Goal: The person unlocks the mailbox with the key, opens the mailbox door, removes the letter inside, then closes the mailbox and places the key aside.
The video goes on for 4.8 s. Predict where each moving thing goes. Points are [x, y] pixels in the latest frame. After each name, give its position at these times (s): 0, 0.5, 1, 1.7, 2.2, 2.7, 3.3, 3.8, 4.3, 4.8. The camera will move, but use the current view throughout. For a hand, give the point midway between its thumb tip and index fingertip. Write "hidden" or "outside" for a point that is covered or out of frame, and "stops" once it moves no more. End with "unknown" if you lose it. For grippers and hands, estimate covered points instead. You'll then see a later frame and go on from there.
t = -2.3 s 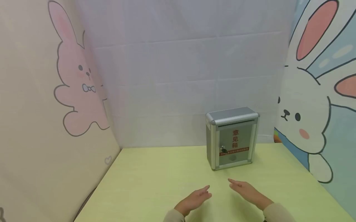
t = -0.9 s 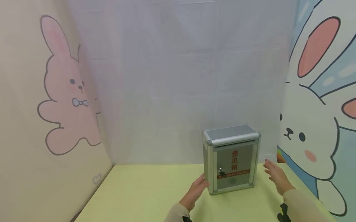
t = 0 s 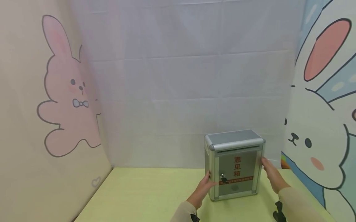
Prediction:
silver metal mailbox: [235, 165] [233, 168] [229, 172] [222, 179] [219, 185] stops
black-headed keys: [224, 179] [224, 179] [224, 179] [224, 179] [224, 179] [224, 179] [203, 206] [203, 205] [204, 204] [206, 207]
left hand: [214, 174] [210, 177] [203, 179] [195, 189] [189, 194] stops

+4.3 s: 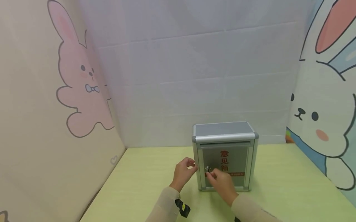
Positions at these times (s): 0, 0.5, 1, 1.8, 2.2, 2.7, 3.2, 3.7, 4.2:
black-headed keys: [209, 171] [214, 173] [219, 177] [220, 182] [220, 183] [224, 185] [227, 189] [229, 191] [231, 192]
right hand: [208, 177] [209, 179] [211, 183] [214, 187] [216, 190] [218, 191] [222, 194] [225, 196] [226, 197]

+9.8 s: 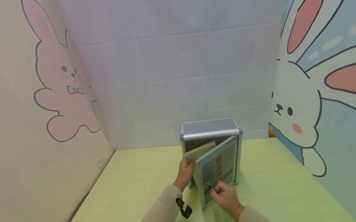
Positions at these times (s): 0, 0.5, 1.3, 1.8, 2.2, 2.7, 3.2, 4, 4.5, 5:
stack of green and pink envelopes: [198, 162] [196, 164] [192, 167] [190, 170] [187, 173] [185, 176] [184, 180] [178, 184] [174, 190] [175, 196]
left hand: [193, 155] [191, 156] [181, 158] [178, 158] [176, 159] [174, 160] [170, 163] [162, 167] [158, 170] [157, 177]

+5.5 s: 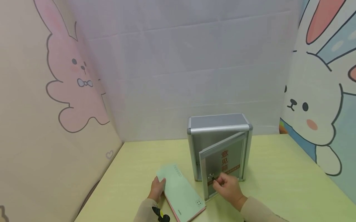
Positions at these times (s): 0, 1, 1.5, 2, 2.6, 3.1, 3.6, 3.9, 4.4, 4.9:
black-headed keys: [214, 179] [214, 180] [214, 180] [214, 180] [214, 180] [214, 180] [212, 178] [211, 176] [209, 174] [206, 168]
left hand: [162, 177] [162, 187] [160, 187] [160, 174] [179, 154] [186, 145] [188, 146] stops
right hand: [216, 185] [216, 186] [216, 186] [217, 185] [217, 186] [217, 186] [214, 184] [212, 183] [211, 180] [206, 174]

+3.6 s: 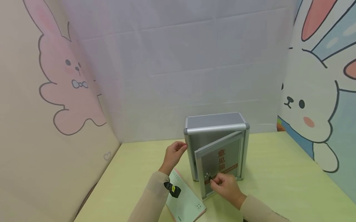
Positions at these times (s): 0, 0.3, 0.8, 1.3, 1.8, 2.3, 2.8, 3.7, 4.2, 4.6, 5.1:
black-headed keys: [210, 178] [208, 176] [207, 174] [204, 168] [202, 165] stops
right hand: [212, 185] [210, 183] [209, 181] [204, 174] [202, 171] [201, 170] [201, 164] [198, 165] [198, 165] [199, 165] [202, 167]

